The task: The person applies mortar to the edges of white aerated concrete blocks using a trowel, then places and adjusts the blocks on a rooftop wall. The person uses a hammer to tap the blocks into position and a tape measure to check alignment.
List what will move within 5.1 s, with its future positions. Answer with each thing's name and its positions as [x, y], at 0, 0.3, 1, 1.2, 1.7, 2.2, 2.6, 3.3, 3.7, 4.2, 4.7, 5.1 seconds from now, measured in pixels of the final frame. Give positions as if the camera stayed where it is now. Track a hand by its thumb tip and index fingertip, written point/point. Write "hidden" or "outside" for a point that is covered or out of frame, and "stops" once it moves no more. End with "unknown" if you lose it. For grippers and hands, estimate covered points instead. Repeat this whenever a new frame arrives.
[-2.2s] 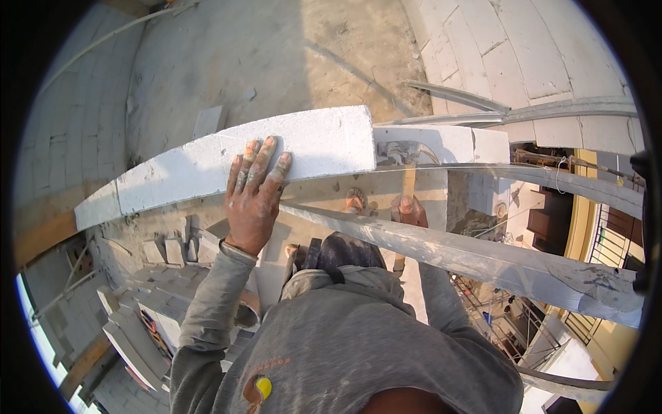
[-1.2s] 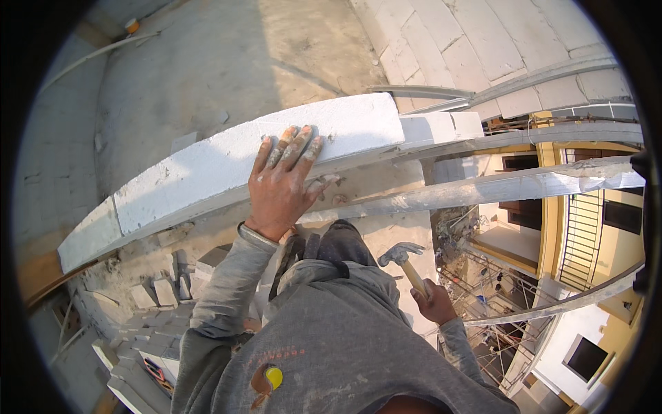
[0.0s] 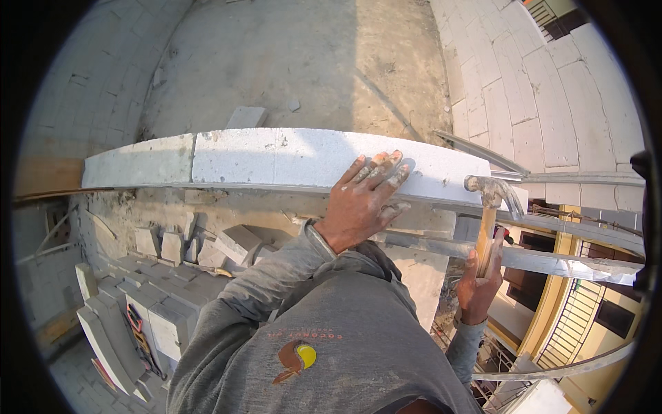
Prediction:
claw hammer with wooden handle: [488, 220] [446, 198] [360, 189] [387, 191] [415, 197] [400, 182] [375, 266] [392, 286] [364, 252] [327, 223] stops
left hand: [391, 208]/[398, 169] [235, 177]/[204, 184] [225, 170]/[207, 170] [314, 186]/[281, 136] [369, 190]/[389, 165] [376, 189]/[391, 161] [378, 181]/[388, 152] [308, 308]/[302, 304] [316, 382]/[314, 382] [319, 379]/[318, 380] [299, 384]/[309, 383] [327, 380]/[332, 382]
right hand: [474, 253]/[497, 233] [430, 245]/[446, 215] [378, 241]/[389, 197] [415, 246]/[442, 210] [443, 252]/[476, 225] [430, 254]/[459, 229] [394, 321]/[404, 312] [399, 307]/[399, 303] [363, 286]/[367, 281] [342, 291]/[346, 287] [276, 335]/[277, 327] [312, 307]/[310, 305]

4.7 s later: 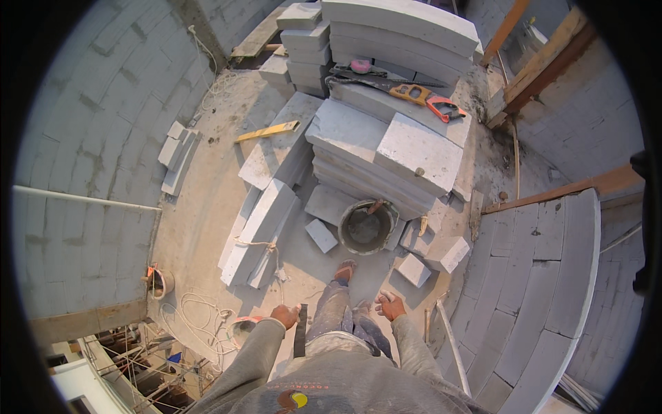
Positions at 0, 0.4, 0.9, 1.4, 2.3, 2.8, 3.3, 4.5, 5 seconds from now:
pink and green tape measure: [360, 66] [360, 66] [360, 66] [356, 69] [458, 219] outside [490, 395] outside outside
left hand: [299, 309]/[296, 319] [292, 336]/[282, 336] [312, 221]/[309, 228] [363, 75]/[355, 61] [467, 204]/[468, 217] [433, 410]/[434, 404] [483, 400]/[479, 394] outside outside
right hand: [380, 299]/[380, 294] [391, 332]/[390, 328] [397, 324]/[395, 325] [380, 353]/[380, 351] [420, 330]/[423, 323] outside/[428, 406] outside outside outside

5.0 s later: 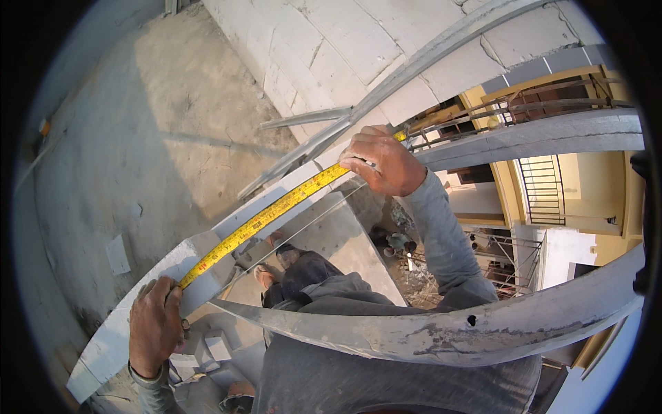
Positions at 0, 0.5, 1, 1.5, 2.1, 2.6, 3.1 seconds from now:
left hand: [173, 294]/[173, 297] [170, 282]/[169, 288] [191, 223]/[193, 205] [180, 222]/[184, 199] unknown
right hand: [347, 167]/[346, 159] [397, 202]/[395, 186] [473, 250]/[471, 233] [559, 288]/[567, 255] [587, 223]/[590, 197] [541, 191]/[545, 176] [512, 184]/[512, 170]

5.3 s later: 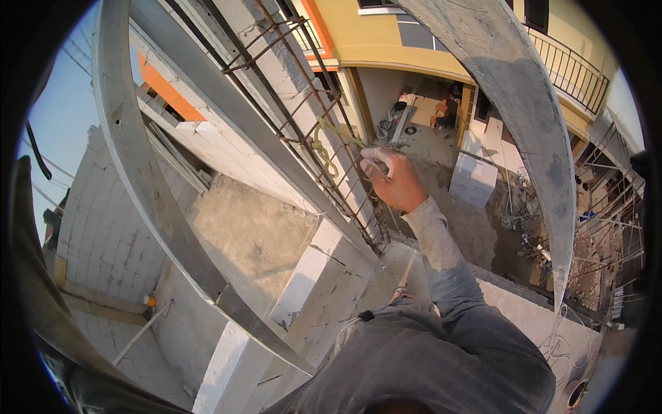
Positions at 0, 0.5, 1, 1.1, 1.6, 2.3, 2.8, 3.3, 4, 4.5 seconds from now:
pink and green tape measure: hidden hidden hidden hidden hidden [76, 155] [100, 206] [229, 359] [213, 360] [216, 300]
right hand: [365, 165]/[366, 154] [381, 178]/[380, 172] [381, 194]/[381, 186] [382, 197]/[382, 189] [378, 197]/[377, 187] unknown

